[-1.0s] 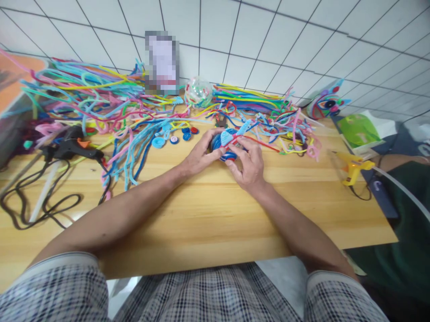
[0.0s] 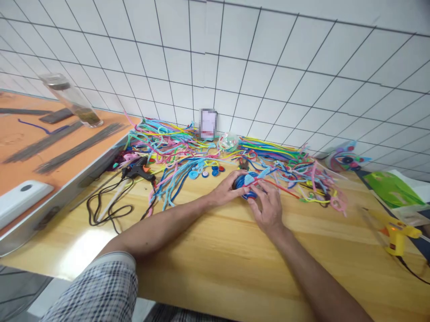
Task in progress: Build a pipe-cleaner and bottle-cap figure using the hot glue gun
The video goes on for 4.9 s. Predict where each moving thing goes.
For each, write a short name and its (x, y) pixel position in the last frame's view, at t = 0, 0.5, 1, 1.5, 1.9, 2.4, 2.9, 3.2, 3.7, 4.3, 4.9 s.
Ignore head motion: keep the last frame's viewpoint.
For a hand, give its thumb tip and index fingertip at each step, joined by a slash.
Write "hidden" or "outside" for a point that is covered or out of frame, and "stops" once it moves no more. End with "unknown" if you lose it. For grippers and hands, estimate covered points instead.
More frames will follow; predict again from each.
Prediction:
right hand: (249, 198)/(250, 185) (249, 197)/(252, 183) (249, 196)/(251, 183) (250, 197)/(252, 183) (250, 196)/(251, 183) (250, 198)/(251, 183) (250, 198)/(251, 183) (250, 198)/(251, 182) (251, 198)/(258, 181) (251, 198)/(254, 182) (250, 198)/(254, 182)

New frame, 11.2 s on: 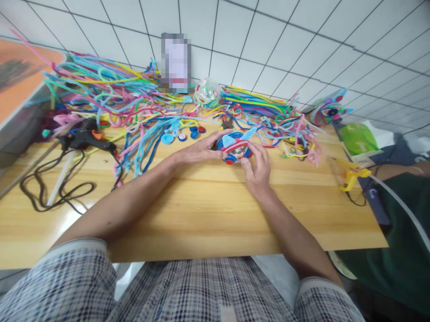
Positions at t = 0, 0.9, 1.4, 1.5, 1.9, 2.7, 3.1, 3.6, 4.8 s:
blue pipe-cleaner figure with long red stem: (234, 147) (226, 152) (225, 154) (224, 153) (225, 154) (225, 153) (225, 153) (225, 153) (221, 155)
left hand: (229, 158)/(237, 132) (230, 154)/(229, 136) (228, 157)/(226, 140) (227, 158)/(226, 141) (228, 160)/(227, 141) (227, 159)/(227, 140) (229, 159)/(227, 140) (228, 159)/(227, 141) (225, 138)/(234, 142)
right hand: (242, 159)/(246, 142) (228, 167)/(233, 146) (232, 167)/(235, 149) (232, 167)/(234, 149) (233, 167)/(234, 151) (232, 169)/(233, 153) (233, 169)/(234, 156) (231, 169)/(232, 153) (233, 166)/(232, 152)

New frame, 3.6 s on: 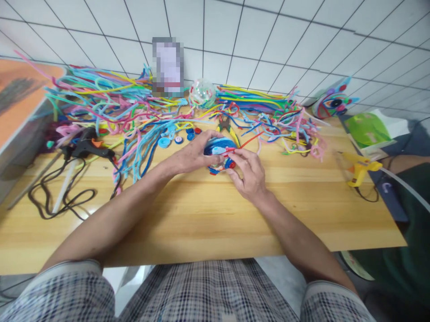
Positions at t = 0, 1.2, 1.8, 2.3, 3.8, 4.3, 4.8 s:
blue pipe-cleaner figure with long red stem: (220, 153) (217, 156) (213, 160) (213, 158) (216, 159) stops
left hand: (223, 159)/(222, 141) (216, 138)/(228, 141) (219, 145)/(224, 136) (214, 165)/(222, 148) (216, 168)/(224, 152) (216, 170)/(226, 152) (219, 169)/(226, 152)
right hand: (228, 170)/(227, 153) (230, 167)/(227, 152) (229, 170)/(222, 156) (224, 179)/(218, 158) (225, 167)/(225, 166) stops

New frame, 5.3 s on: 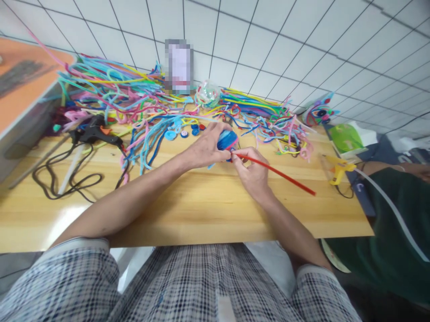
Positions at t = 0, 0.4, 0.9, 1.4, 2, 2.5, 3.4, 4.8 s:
blue pipe-cleaner figure with long red stem: (226, 144) (230, 138) (227, 139) (219, 140) (223, 140) (228, 141) (224, 139) (207, 109)
yellow-handled pliers: (228, 121) (228, 121) (228, 121) (228, 121) (228, 121) (228, 121) (228, 121) (254, 143)
left hand: (227, 155)/(232, 134) (231, 151)/(234, 124) (232, 139)/(227, 122) (224, 123)/(224, 126) (229, 137)/(224, 124) (231, 143)/(227, 126) (230, 143)/(221, 123) (214, 112)/(204, 92)
right hand: (234, 155)/(231, 157) (237, 156)/(233, 154) (237, 155)/(242, 141) (234, 147)/(242, 127) (229, 147)/(234, 129) (228, 149)/(233, 131) (304, 174)/(303, 170) (267, 151)/(265, 144)

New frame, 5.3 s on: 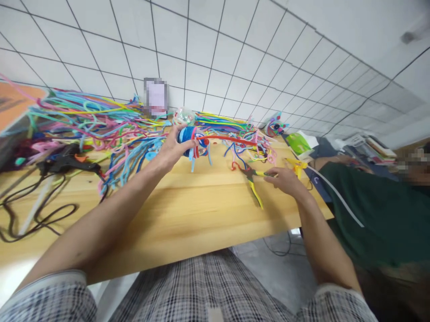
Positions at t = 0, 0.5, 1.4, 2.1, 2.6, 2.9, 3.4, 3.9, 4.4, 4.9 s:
blue pipe-cleaner figure with long red stem: (192, 141) (194, 144) (201, 154) (206, 160) (208, 158) (208, 156) stops
yellow-handled pliers: (254, 179) (257, 186) (259, 184) (262, 182) (255, 191) (257, 188) (244, 172) (235, 168) (231, 167) (231, 167)
left hand: (197, 143)/(189, 127) (199, 147)/(193, 131) (206, 156)/(200, 144) (211, 162)/(205, 149) (213, 164)/(204, 146) (215, 162)/(202, 143) (216, 161)/(202, 140) (217, 163)/(201, 137) stops
right hand: (265, 177)/(263, 175) (244, 171)/(249, 164) (261, 166)/(266, 173) (268, 190)/(271, 181) (258, 201)/(258, 190) (262, 198)/(259, 186) (248, 182)/(256, 163) (236, 176)/(247, 156) stops

